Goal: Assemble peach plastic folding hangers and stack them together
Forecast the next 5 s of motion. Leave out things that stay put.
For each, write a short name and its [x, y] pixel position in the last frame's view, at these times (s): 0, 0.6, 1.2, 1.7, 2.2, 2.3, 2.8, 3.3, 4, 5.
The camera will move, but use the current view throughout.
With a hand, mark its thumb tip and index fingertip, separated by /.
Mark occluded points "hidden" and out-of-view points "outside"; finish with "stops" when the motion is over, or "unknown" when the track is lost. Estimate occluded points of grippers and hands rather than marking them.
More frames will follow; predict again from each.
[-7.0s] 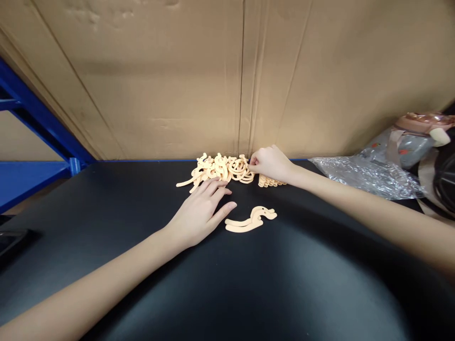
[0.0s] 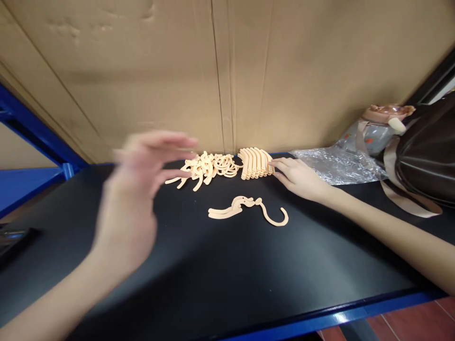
long curved peach hanger arm: hidden [272, 160] [275, 160] [279, 163] [280, 165] [280, 165] [283, 154] [251, 191] [250, 193] [248, 194]
long curved peach hanger arm: hidden [275, 158] [278, 159] [282, 161] [283, 163] [283, 164] [285, 151] [250, 185] [249, 188] [246, 189]
notched peach hanger end piece: [232, 206] [232, 206] [235, 202] [243, 213] [244, 216] stops
notched peach hanger end piece: [235, 210] [235, 210] [237, 209] [244, 222] stops
right hand: [276, 172]/[268, 167] [279, 174]/[275, 169] [283, 171]/[283, 169] [284, 172]/[287, 166] [284, 172]/[289, 165] [282, 171]/[288, 163] [289, 167]/[292, 155] [266, 195]/[259, 184] [264, 195]/[261, 189] [273, 208]/[270, 211]

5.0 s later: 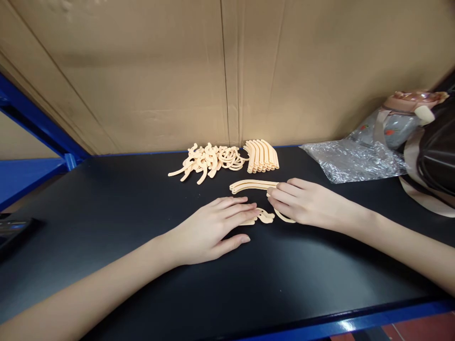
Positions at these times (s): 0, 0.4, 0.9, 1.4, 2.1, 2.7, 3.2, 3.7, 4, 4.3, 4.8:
peach plastic hanger hook: [282, 217] [283, 221] [301, 184] [276, 174] [300, 162] [276, 172] [271, 175] [253, 175] stops
long curved peach hanger arm: [255, 188] [255, 188] [255, 188] [255, 188] [248, 190] [213, 190] [211, 196] [223, 208] [219, 205] stops
notched peach hanger end piece: [250, 213] [248, 216] [241, 224] stops
notched peach hanger end piece: [251, 221] [248, 227] [244, 234] stops
left hand: [248, 240]/[262, 216] [246, 236]/[260, 222] [234, 208]/[245, 201] [232, 201]/[236, 196] [227, 193]/[222, 197] [205, 161]/[211, 170] [222, 180]/[224, 190] [236, 211]/[224, 219] [242, 213]/[235, 214] [243, 213]/[239, 211] [241, 212]/[238, 207]
right hand: [282, 203]/[278, 206] [283, 203]/[277, 206] [283, 189]/[280, 188] [276, 190]/[274, 191] [283, 183]/[279, 183] [274, 191]/[274, 197] [268, 196]/[269, 192] [252, 193]/[248, 188] [254, 192]/[248, 184] [252, 193]/[248, 186] [250, 193]/[252, 188]

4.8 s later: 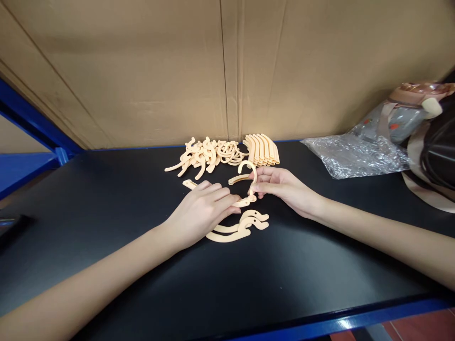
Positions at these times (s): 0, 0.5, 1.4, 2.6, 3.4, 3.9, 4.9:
peach plastic hanger hook: [254, 170] [255, 170] [257, 171] [220, 164] [222, 169] [222, 171] [230, 173]
long curved peach hanger arm: [215, 199] [216, 200] [215, 199] [202, 205] [194, 219] [189, 219] [194, 224]
long curved peach hanger arm: [245, 176] [245, 176] [245, 176] [248, 176] [252, 182] [250, 193] [246, 198]
left hand: [240, 208]/[237, 203] [242, 208]/[237, 202] [240, 208]/[238, 198] [225, 187]/[221, 179] [223, 189]/[225, 189] [223, 188]/[226, 192] [232, 196]/[235, 196]
right hand: [249, 189]/[251, 183] [250, 190]/[254, 184] [250, 192]/[255, 185] [260, 182]/[250, 182] [255, 183]/[254, 186] [249, 199]/[253, 200] [249, 200]/[252, 197]

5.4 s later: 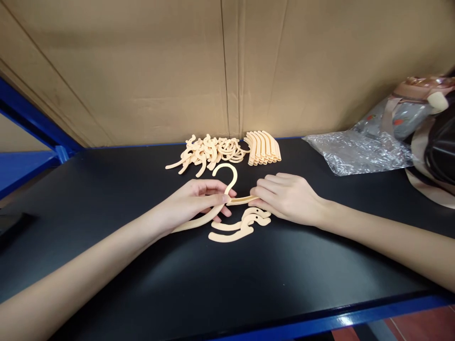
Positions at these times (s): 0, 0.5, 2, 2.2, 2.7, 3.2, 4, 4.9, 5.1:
peach plastic hanger hook: [233, 170] [229, 170] [239, 170] [239, 170] [239, 172] [238, 174] [250, 177] [261, 187] [261, 187]
long curved peach hanger arm: [198, 222] [203, 217] [211, 212] [211, 211] [212, 214] [210, 211] [248, 196] [258, 199] [260, 198]
long curved peach hanger arm: [249, 199] [251, 202] [255, 193] [256, 191] [249, 176] [248, 174] [251, 166] [256, 182] [256, 181]
left hand: [234, 199]/[237, 199] [235, 204]/[235, 204] [238, 197]/[241, 204] [238, 196]/[240, 204] [239, 197]/[240, 208] [243, 207]/[244, 205] [233, 195]/[233, 194] [236, 201]/[238, 203] [251, 235]/[252, 215]
right hand: [250, 202]/[259, 197] [249, 209]/[262, 201] [249, 201]/[255, 191] [253, 196]/[256, 192] [252, 201]/[240, 188] [250, 201]/[245, 192] [270, 182]/[261, 183] [276, 182]/[260, 176] [270, 181]/[259, 179]

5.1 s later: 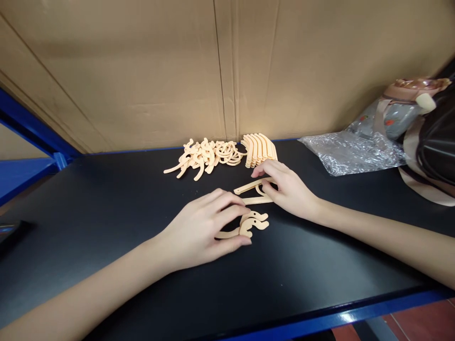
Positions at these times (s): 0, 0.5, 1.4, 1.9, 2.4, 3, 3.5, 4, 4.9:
long curved peach hanger arm: [254, 184] [249, 187] [247, 188] [245, 188] [243, 192] [240, 197] stops
notched peach hanger end piece: [240, 225] [243, 225] [237, 219] [220, 198] [223, 206] [225, 212] [226, 213] stops
left hand: [249, 237]/[250, 217] [244, 236]/[252, 229] [235, 214]/[247, 214] [231, 199]/[226, 199] [230, 205]/[221, 215] [237, 212]/[222, 220] [241, 221]/[224, 220] [241, 218]/[230, 215] [238, 216]/[229, 213]
right hand: [267, 183]/[256, 182] [260, 185]/[255, 190] [258, 188]/[252, 193] [252, 196]/[251, 197] [251, 212]/[252, 209] [249, 213]/[249, 210] stops

